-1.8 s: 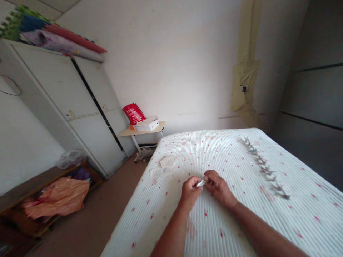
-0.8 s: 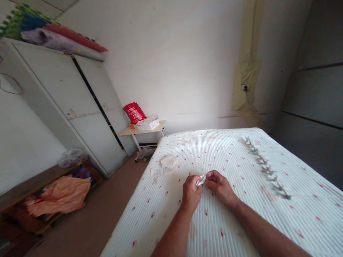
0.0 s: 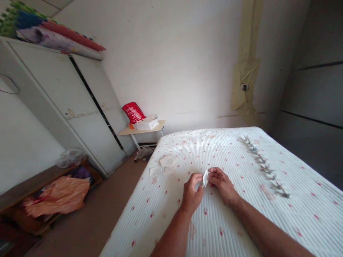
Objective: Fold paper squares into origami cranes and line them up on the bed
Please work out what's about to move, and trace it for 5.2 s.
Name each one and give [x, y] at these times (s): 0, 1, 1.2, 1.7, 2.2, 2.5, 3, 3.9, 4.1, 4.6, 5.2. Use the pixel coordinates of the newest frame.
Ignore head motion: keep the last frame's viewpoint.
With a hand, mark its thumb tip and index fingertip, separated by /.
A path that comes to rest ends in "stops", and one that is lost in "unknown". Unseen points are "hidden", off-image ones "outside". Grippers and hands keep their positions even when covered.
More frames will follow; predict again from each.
small folded white paper: [205, 178] [203, 180] [203, 180] [202, 179] [203, 187] [202, 188] stops
left hand: [200, 188]/[202, 177] [203, 186]/[200, 175] [200, 185]/[199, 175] [199, 182]/[199, 181] [199, 187]/[200, 183] [197, 189]/[200, 185] [197, 187]/[201, 182] [197, 196]/[200, 194] stops
right hand: [208, 177]/[210, 173] [206, 180]/[207, 176] [206, 180]/[207, 176] [207, 182]/[205, 174] [208, 187]/[203, 189] [207, 187]/[206, 192] [205, 190]/[203, 190] [207, 193]/[205, 196] [210, 188]/[206, 189] [208, 189]/[207, 191] [206, 184]/[205, 185]

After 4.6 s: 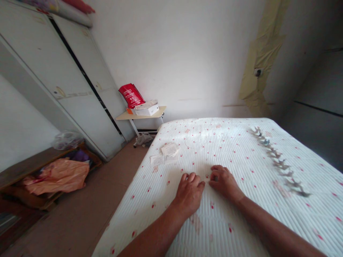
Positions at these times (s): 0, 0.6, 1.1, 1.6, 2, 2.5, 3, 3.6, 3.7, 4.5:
left hand: [203, 188]/[205, 185] [202, 188]/[205, 185] [199, 185]/[203, 184] [193, 181]/[196, 179] [199, 184]/[202, 182] [202, 183]/[205, 184] [202, 183]/[205, 184] [201, 183]/[205, 185] [201, 183]/[205, 185] [202, 186]/[205, 188]

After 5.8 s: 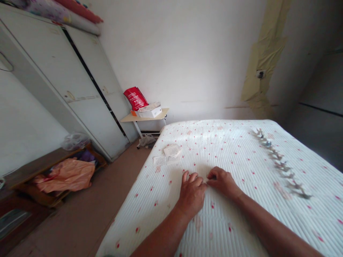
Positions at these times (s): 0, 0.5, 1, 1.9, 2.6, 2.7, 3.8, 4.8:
left hand: [204, 189]/[207, 190] [204, 189]/[208, 189] [200, 187]/[206, 187] [203, 189]/[208, 189] [209, 192]/[206, 185] [210, 193]/[206, 185] [201, 188]/[206, 182] [200, 186]/[201, 188]
right hand: [212, 180]/[210, 180] [216, 179]/[210, 178] [214, 180]/[210, 182] [213, 180]/[208, 180] [216, 182]/[210, 185] [215, 182]/[211, 187] [208, 182]/[206, 185] [208, 182]/[207, 187]

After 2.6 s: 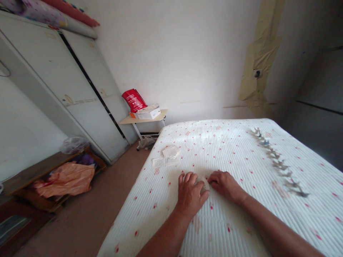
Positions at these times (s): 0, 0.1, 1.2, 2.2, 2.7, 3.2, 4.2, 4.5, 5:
left hand: [208, 193]/[205, 186] [209, 194]/[205, 186] [200, 189]/[205, 183] [199, 187]/[200, 189] [198, 187]/[200, 189] [197, 187]/[199, 190] [200, 194]/[204, 190] [199, 193]/[203, 191] [200, 190]/[204, 189]
right hand: [214, 182]/[209, 186] [214, 183]/[210, 187] [206, 183]/[205, 186] [207, 183]/[206, 187] [208, 182]/[205, 184] [208, 182]/[206, 183] [210, 181]/[207, 183] [208, 182]/[207, 182] [212, 182]/[203, 183]

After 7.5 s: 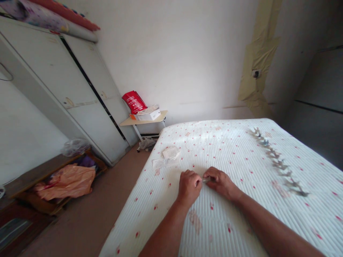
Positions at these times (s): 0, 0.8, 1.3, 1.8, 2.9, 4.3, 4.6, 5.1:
small folded white paper: [205, 179] [204, 184] [205, 186] [204, 185] hidden [202, 183] [203, 184] [204, 186]
left hand: [199, 181]/[201, 184] [201, 188]/[203, 189] [202, 186]/[201, 190] [201, 186]/[201, 190] [202, 182]/[200, 188] [200, 190]/[203, 189] [200, 192]/[204, 189] [200, 194]/[204, 191]
right hand: [210, 182]/[205, 181] [208, 185]/[206, 188] [209, 185]/[208, 189] [209, 184]/[208, 189] [206, 181]/[207, 185] [208, 181]/[206, 183] [208, 182]/[206, 183] [209, 184]/[205, 185]

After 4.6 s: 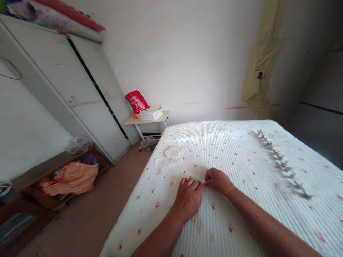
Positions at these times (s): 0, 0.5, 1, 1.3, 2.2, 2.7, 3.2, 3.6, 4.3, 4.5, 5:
left hand: [202, 191]/[205, 189] [202, 194]/[206, 191] [201, 193]/[204, 191] [202, 193]/[204, 191] [202, 193]/[205, 190] [202, 193]/[205, 190] [202, 194]/[205, 190] [201, 194]/[205, 190] [211, 196]/[205, 189] [211, 193]/[205, 189] [202, 192]/[207, 187]

